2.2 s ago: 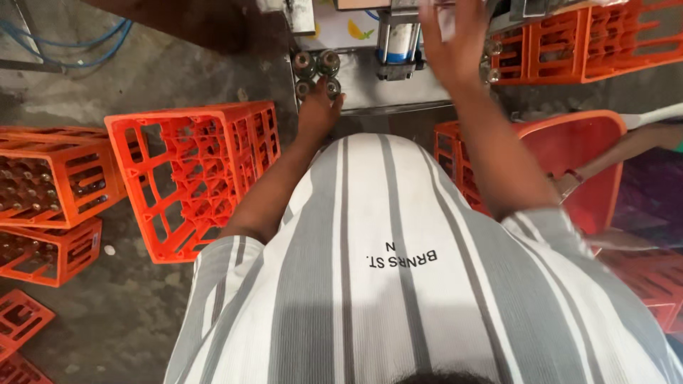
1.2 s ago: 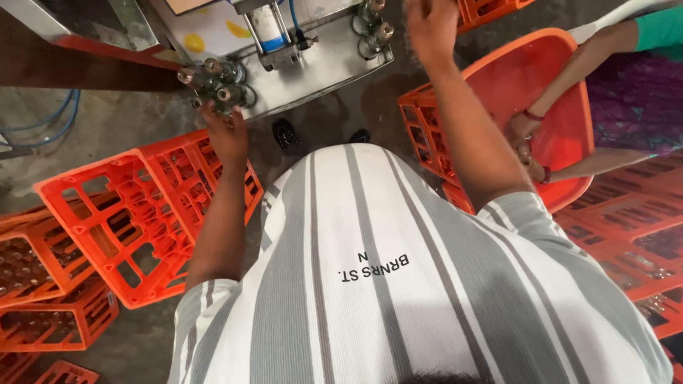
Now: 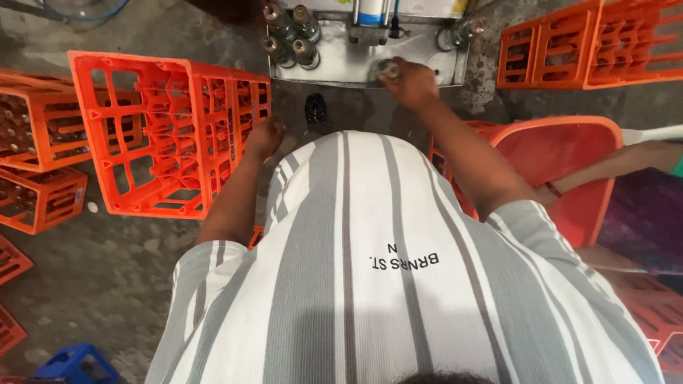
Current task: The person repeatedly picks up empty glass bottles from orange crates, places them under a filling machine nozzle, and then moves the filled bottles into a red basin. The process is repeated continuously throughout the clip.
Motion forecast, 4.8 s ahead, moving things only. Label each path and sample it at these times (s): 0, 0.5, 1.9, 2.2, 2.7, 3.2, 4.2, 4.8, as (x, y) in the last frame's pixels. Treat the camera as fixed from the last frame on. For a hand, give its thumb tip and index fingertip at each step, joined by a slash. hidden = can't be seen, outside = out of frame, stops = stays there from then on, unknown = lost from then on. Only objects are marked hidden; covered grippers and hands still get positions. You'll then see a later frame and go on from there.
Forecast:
clear glass soda bottle: (386, 71) (327, 69) (328, 70) (328, 72) (328, 72) (400, 72) (450, 62) (452, 61)
left hand: (290, 122)/(283, 111) (262, 138)/(252, 129) (297, 60)/(279, 19) (295, 50)/(281, 20) (292, 49)/(277, 27) (288, 50)/(274, 23) (269, 88)/(263, 87) (287, 125)/(283, 121)
right hand: (370, 70)/(385, 48) (310, 73)/(321, 57) (311, 76)/(321, 55) (310, 79)/(320, 60) (310, 78)/(320, 59) (388, 67)/(404, 57) (444, 47)/(465, 39) (445, 47)/(469, 39)

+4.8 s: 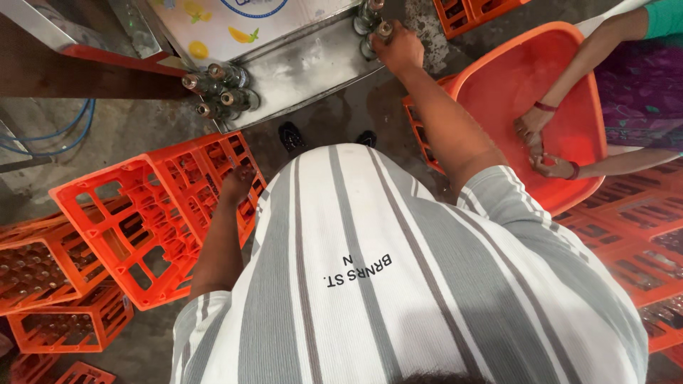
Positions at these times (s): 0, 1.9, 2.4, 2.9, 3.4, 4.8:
clear glass soda bottle: (377, 37) hidden (381, 36) (381, 36) (377, 40) outside
glass soda bottle with blue label: hidden hidden outside (502, 146) (512, 123) hidden
left hand: (259, 165)/(255, 162) (226, 180)/(228, 180) (253, 174)/(252, 171) (315, 152)/(312, 143) (413, 45)/(396, 13) (223, 114)/(200, 79)

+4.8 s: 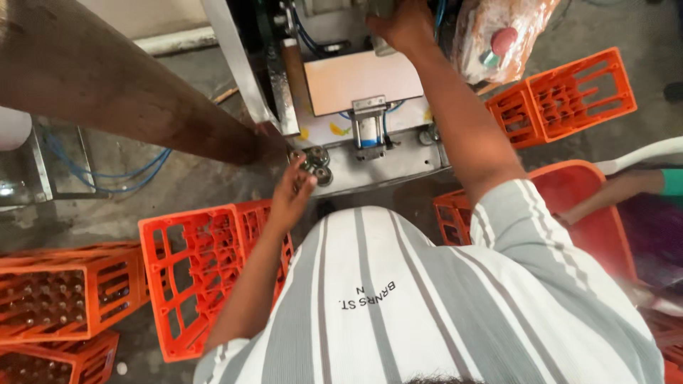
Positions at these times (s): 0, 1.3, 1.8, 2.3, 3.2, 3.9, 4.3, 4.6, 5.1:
clear glass soda bottle: (382, 27) hidden (321, 1) hidden hidden hidden hidden hidden hidden
empty orange crate: (195, 279) (195, 279) (195, 279) (195, 279) (195, 279) (190, 271) (201, 256) (251, 276) (429, 333)
left hand: (314, 180)/(303, 154) (323, 192)/(320, 172) (312, 194)/(307, 175) (311, 197)/(307, 179) (354, 215)/(344, 203) (255, 274)/(248, 272) (203, 288)/(206, 294) (255, 325)/(249, 332) (401, 376)/(401, 362)

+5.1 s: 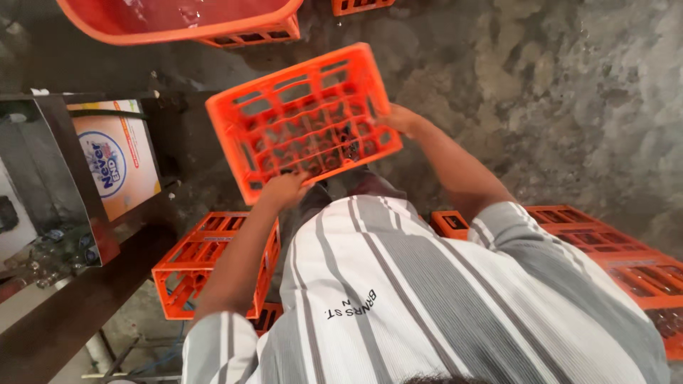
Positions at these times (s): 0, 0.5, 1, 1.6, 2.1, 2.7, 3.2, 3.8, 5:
empty orange crate: (304, 123) (391, 84) (379, 62) stops
orange crate of glass bottles: (392, 299) (392, 299) (392, 299) (392, 299) (392, 299) (392, 299) (411, 308) (267, 359) outside
left hand: (312, 184)/(307, 175) (267, 225)/(260, 215) (235, 266)/(231, 263) (256, 273)/(259, 271) (316, 231)/(320, 231) (367, 269)/(376, 264) (413, 265)/(422, 253) (339, 327)/(340, 321) (228, 359)/(227, 347)
right hand: (365, 117)/(365, 110) (399, 90)/(411, 90) (375, 119)/(379, 118) (225, 124)/(230, 120) (167, 202)/(171, 197) (337, 312)/(338, 302) (391, 321)/(390, 318) (214, 361)/(212, 362) (189, 293)/(189, 287)

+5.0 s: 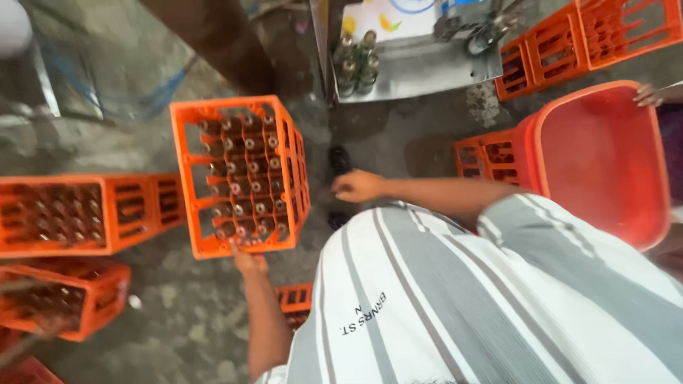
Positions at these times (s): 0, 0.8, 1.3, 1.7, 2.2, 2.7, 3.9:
clear glass soda bottle: hidden hidden hidden outside (562, 11) (621, 166) (587, 121)
orange crate of glass bottles: (235, 176) (248, 122) stops
glass bottle with syrup: (368, 73) (368, 73) (368, 73) (368, 73) hidden hidden (366, 91)
left hand: (223, 231)/(237, 226) (263, 181)/(250, 182) (292, 108)/(277, 96) (295, 96)/(284, 84) (364, 86)/(365, 72) (440, 93)/(441, 83) (377, 86)/(365, 79)

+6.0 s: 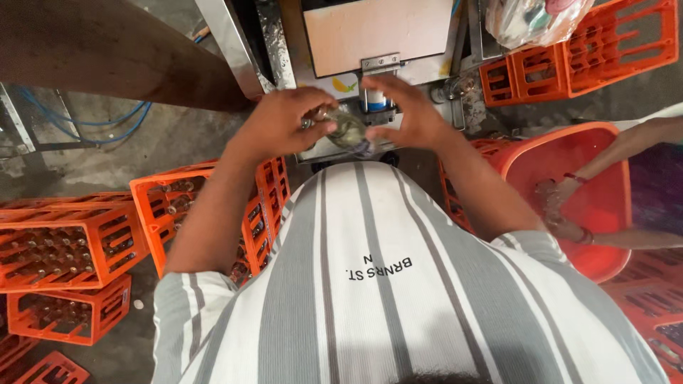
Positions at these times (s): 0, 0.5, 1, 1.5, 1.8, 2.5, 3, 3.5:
glass bottle with syrup: (341, 127) (368, 49) hidden hidden hidden hidden hidden hidden
empty glass bottle: hidden hidden hidden hidden hidden hidden (242, 213) (210, 229)
left hand: (333, 126)/(330, 107) (380, 1)/outside (309, 145)/(301, 124) (299, 154)/(298, 140) (308, 156)/(307, 143) (275, 213)/(255, 207) (222, 210)/(218, 211) (220, 228)/(212, 230)
right hand: (368, 130)/(366, 79) (350, 83)/(386, 32) unknown

